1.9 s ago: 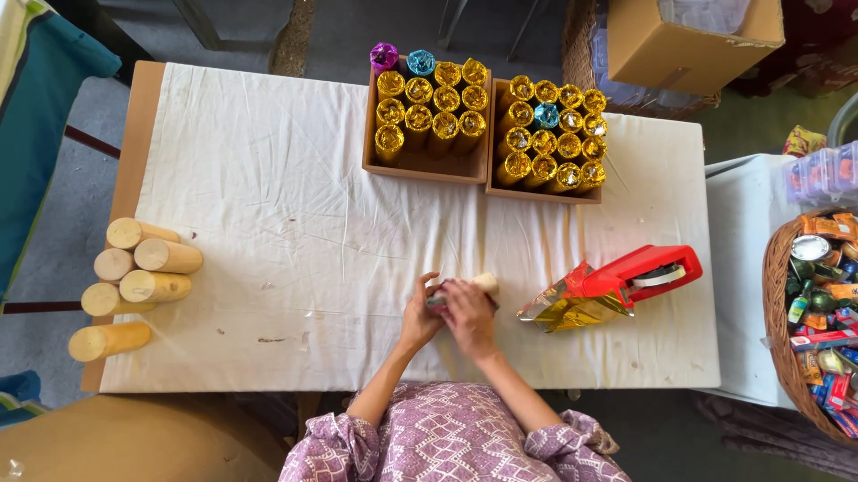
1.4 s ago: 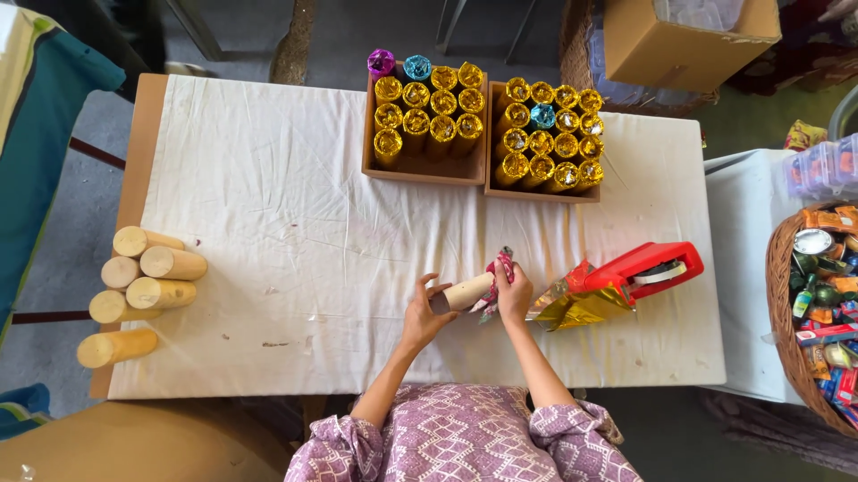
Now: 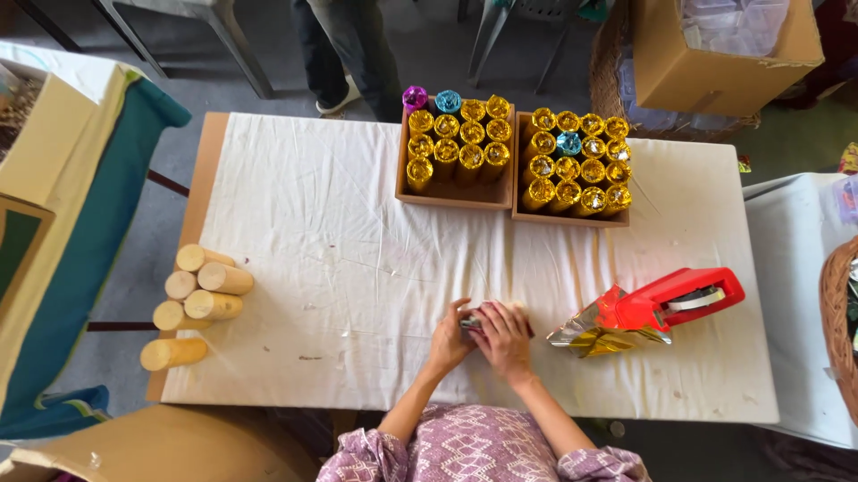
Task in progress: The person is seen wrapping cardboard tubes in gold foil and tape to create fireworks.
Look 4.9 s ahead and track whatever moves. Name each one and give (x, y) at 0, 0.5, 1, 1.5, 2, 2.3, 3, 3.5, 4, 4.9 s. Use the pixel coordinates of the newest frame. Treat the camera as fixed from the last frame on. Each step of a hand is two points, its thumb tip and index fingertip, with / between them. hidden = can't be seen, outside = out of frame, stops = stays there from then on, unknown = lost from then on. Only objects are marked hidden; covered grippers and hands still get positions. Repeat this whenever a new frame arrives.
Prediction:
red and grey patterned cloth: (493, 320) (510, 308) (526, 302) (513, 304) (515, 303) (524, 298) (516, 308) (498, 311) (519, 312) (504, 290)
left hand: (478, 331)/(464, 294) (482, 329)/(468, 307) (488, 332)/(472, 306) (482, 331)/(471, 307) (485, 343)/(475, 313) (486, 342)/(474, 314) (485, 341)/(475, 312) (483, 322)/(471, 292) (492, 330)/(485, 296) (478, 335)/(470, 304)
right hand: (473, 326)/(481, 308) (503, 300)/(509, 298) (519, 288)/(527, 292) (505, 291)/(513, 289) (509, 291)/(518, 293) (517, 290)/(522, 297) (505, 296)/(515, 296) (507, 287)/(492, 289) (508, 300)/(512, 293) (493, 287)/(502, 292)

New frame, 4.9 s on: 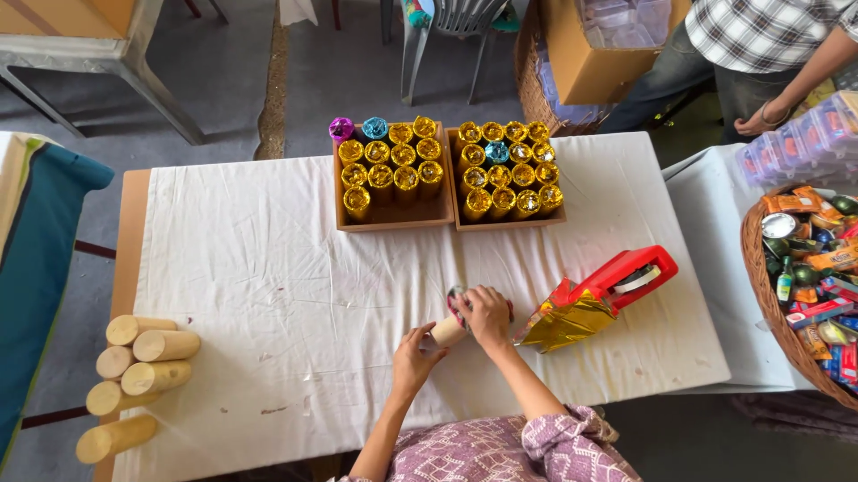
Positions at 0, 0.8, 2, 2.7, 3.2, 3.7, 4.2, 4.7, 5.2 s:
red and grey patterned cloth: (464, 304) (470, 317) (474, 316) (459, 324) (484, 300) (451, 317) (489, 315) (478, 308) (483, 308)
left hand: (446, 353)/(433, 323) (450, 355)/(436, 327) (449, 357)/(435, 327) (442, 351)/(430, 330) (449, 343)/(437, 317) (454, 339)/(430, 295) (447, 346)/(433, 316) (450, 346)/(431, 318) (447, 346)/(431, 324)
right hand: (453, 302)/(463, 305) (451, 319)/(457, 307) (457, 317)/(462, 309) (430, 333)/(435, 319) (483, 288)/(488, 295) (436, 331)/(449, 301) (482, 312)/(492, 296) (466, 303)/(472, 298) (458, 323)/(464, 309)

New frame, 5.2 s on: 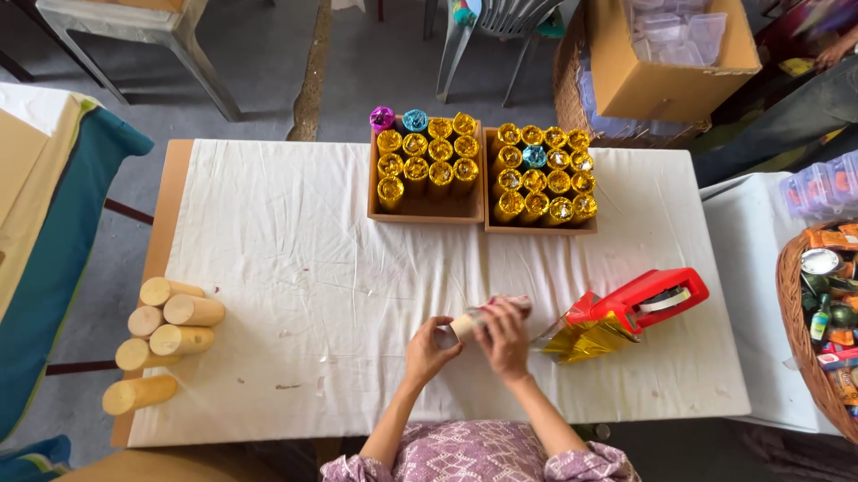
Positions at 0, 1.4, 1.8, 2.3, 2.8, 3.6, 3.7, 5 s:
red and grey patterned cloth: (501, 311) (483, 322) (500, 305) (499, 309) (504, 313) (505, 323) (507, 326) (496, 312)
left hand: (460, 345)/(447, 321) (459, 343)/(447, 321) (463, 347)/(450, 321) (464, 348)/(449, 322) (474, 336)/(462, 307) (455, 342)/(450, 311) stops
right hand: (475, 323)/(482, 310) (454, 332)/(459, 315) (488, 302)/(494, 302) (494, 303)/(501, 302) (500, 303)/(504, 302) (492, 314)/(502, 301) (500, 313)/(508, 304) (465, 316)/(470, 300)

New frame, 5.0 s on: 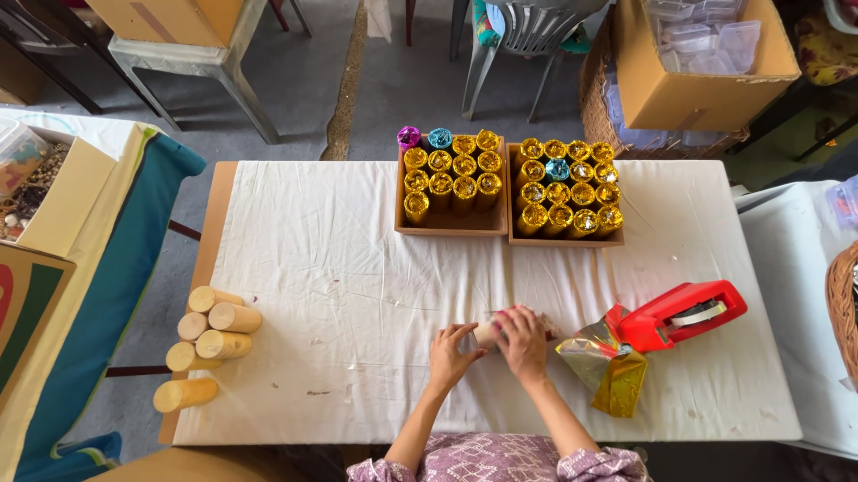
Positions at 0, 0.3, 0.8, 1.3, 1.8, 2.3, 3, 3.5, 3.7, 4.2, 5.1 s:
plain cardboard tube: (487, 333) (494, 331) (486, 334) (491, 331) (498, 331) (496, 346) (501, 352) (482, 341) (487, 340) (487, 345) (489, 332)
red and grey patterned cloth: (520, 325) (520, 317) (510, 325) (526, 325) (506, 346) (515, 359) (523, 368) (513, 371) (530, 353) (553, 351) (517, 313)
left hand: (485, 352)/(476, 323) (488, 351)/(476, 322) (480, 354)/(472, 327) (491, 349)/(480, 320) (488, 343)/(472, 318) (494, 360)/(477, 334) (498, 365)/(485, 336) (484, 346)/(464, 320) (498, 349)/(481, 320) (480, 363)/(478, 325) (483, 354)/(470, 328)
right hand: (489, 329)/(494, 313) (512, 308)/(520, 303) (480, 331)/(487, 315) (527, 304)/(528, 305) (534, 319)/(500, 317) (522, 328)/(503, 331) (524, 336)/(512, 335) (512, 337)/(509, 349) (533, 328)/(531, 335) (578, 336)/(567, 332) (510, 305)/(516, 309)

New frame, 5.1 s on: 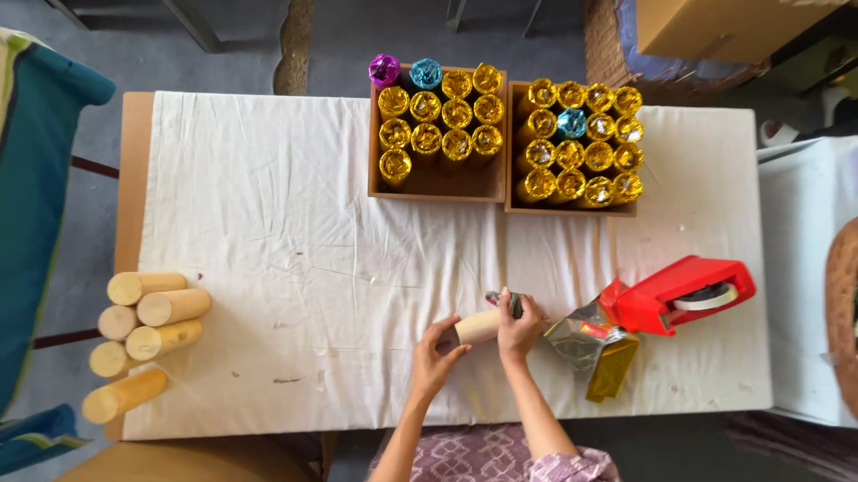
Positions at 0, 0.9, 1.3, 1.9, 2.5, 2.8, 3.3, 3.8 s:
plain cardboard tube: (477, 327) (478, 331) (464, 339) (471, 343) (476, 340) (479, 338) (476, 332) (473, 329)
red and grey patterned cloth: (509, 305) (518, 321) (502, 339) (507, 344) (507, 319) (502, 330) (498, 341) (492, 330)
left hand: (470, 351)/(457, 321) (466, 350)/(456, 318) (458, 346)/(450, 317) (466, 345)/(457, 317) (479, 353)/(463, 318) (480, 351)/(463, 318) (484, 351)/(467, 322) (462, 331)/(453, 307)
right hand: (503, 297)/(509, 300) (502, 315)/(521, 314) (463, 348)/(469, 324) (468, 349)/(476, 328) (505, 308)/(514, 304) (513, 307)/(499, 308) (504, 312)/(494, 315) (454, 349)/(462, 317)

